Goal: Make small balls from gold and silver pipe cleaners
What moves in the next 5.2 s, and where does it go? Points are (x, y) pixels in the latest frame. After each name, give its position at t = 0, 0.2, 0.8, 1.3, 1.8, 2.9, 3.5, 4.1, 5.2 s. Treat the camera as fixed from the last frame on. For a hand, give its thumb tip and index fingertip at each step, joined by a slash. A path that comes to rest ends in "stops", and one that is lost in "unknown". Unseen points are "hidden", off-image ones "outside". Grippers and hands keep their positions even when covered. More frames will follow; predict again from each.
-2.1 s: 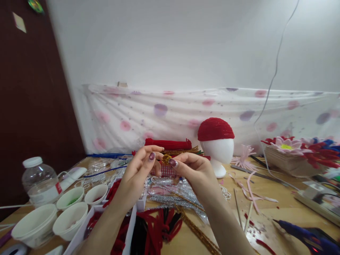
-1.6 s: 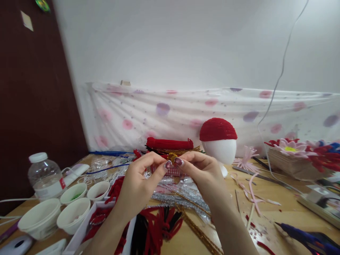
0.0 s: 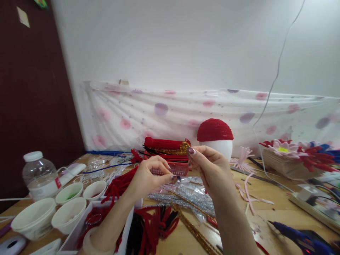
gold pipe cleaner ball: (184, 148) (181, 150) (168, 169) (164, 167) (163, 167) hidden hidden outside outside
left hand: (172, 174)/(170, 179) (160, 163)/(159, 172) (163, 167)/(168, 161) (162, 170)/(160, 165) (163, 171)/(159, 169) (164, 193)/(161, 202) (163, 213)/(160, 207) outside outside
right hand: (187, 149)/(187, 154) (185, 150)/(185, 156) (169, 172)/(173, 172) (165, 168)/(166, 168) (165, 166)/(168, 169) (171, 194)/(168, 198) (174, 212)/(167, 217) outside outside

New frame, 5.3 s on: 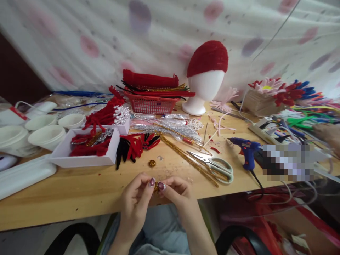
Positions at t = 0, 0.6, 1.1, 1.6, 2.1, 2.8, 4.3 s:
gold pipe cleaner ball: (156, 188) (160, 197) (149, 185) hidden hidden (156, 189) (158, 180)
left hand: (154, 178)/(156, 189) (160, 188)/(152, 200) (146, 175)/(144, 190) (145, 185)/(148, 198) (161, 192)/(153, 200) (156, 176)/(153, 191) (151, 179)/(156, 184)
right hand: (159, 183)/(159, 187) (160, 199)/(167, 194) (152, 177)/(152, 186) (150, 185)/(151, 191) (156, 192)/(161, 193) (159, 179)/(157, 184) (161, 182)/(158, 181)

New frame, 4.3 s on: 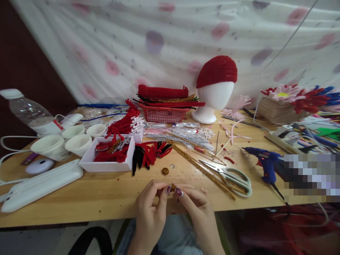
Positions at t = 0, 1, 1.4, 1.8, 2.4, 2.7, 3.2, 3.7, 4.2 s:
gold pipe cleaner ball: (173, 188) (178, 221) hidden hidden hidden (167, 192) (172, 197) (171, 190) hidden
left hand: (166, 187)/(171, 192) (184, 212)/(167, 225) (166, 188)/(164, 206) (169, 190)/(174, 204) (173, 196)/(167, 216) (162, 186)/(163, 202) (170, 189)/(167, 209) (167, 186)/(170, 202) (176, 188)/(175, 204)
right hand: (176, 190)/(173, 189) (178, 216)/(179, 213) (173, 190)/(172, 198) (176, 189)/(172, 193) (175, 196)/(174, 200) (171, 191)/(170, 194) (176, 189)/(170, 185) (173, 191)/(171, 188) (178, 190)/(179, 196)

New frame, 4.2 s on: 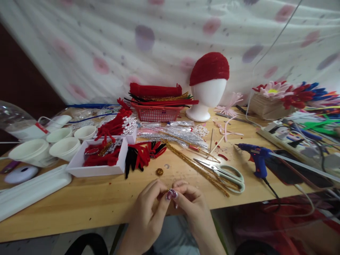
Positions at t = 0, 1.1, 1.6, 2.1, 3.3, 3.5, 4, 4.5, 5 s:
blue hot glue gun: (258, 155) (258, 155) (259, 153) (207, 197) (207, 202) (207, 203) (214, 201) (260, 152) (258, 154)
left hand: (169, 191)/(169, 207) (162, 182)/(162, 199) (164, 182)/(163, 196) (161, 180)/(162, 194) (163, 184)/(163, 198) stops
right hand: (171, 192)/(172, 199) (268, 177)/(278, 185) (249, 150)/(254, 160) (208, 204)/(203, 212) (205, 210)/(206, 225) (205, 208)/(200, 224) (210, 203)/(210, 209) (247, 148)/(250, 157) (228, 153)/(223, 152)

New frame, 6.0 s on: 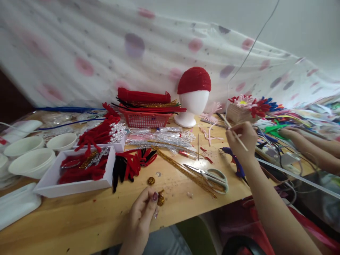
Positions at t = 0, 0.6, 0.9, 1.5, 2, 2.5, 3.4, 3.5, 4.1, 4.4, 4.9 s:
gold pipe cleaner ball: (161, 200) (165, 207) (165, 205) (162, 206) (160, 206) (156, 202) (155, 198) stops
pale wooden stick: (234, 132) (196, 183) (190, 189) (185, 193) (185, 196) (184, 197) stops
left hand: (157, 192)/(155, 206) (160, 196)/(158, 214) (160, 195)/(159, 212) (157, 196)/(157, 212) (154, 193)/(155, 209) (152, 193)/(152, 206) (152, 189)/(150, 208) stops
right hand: (230, 129)/(229, 128) (187, 165)/(179, 183) (178, 177)/(172, 177) (170, 186)/(168, 185) (170, 191)/(171, 197) (167, 197)/(173, 204) (166, 197)/(169, 202) (167, 199)/(170, 203) (166, 202)/(170, 204) stops

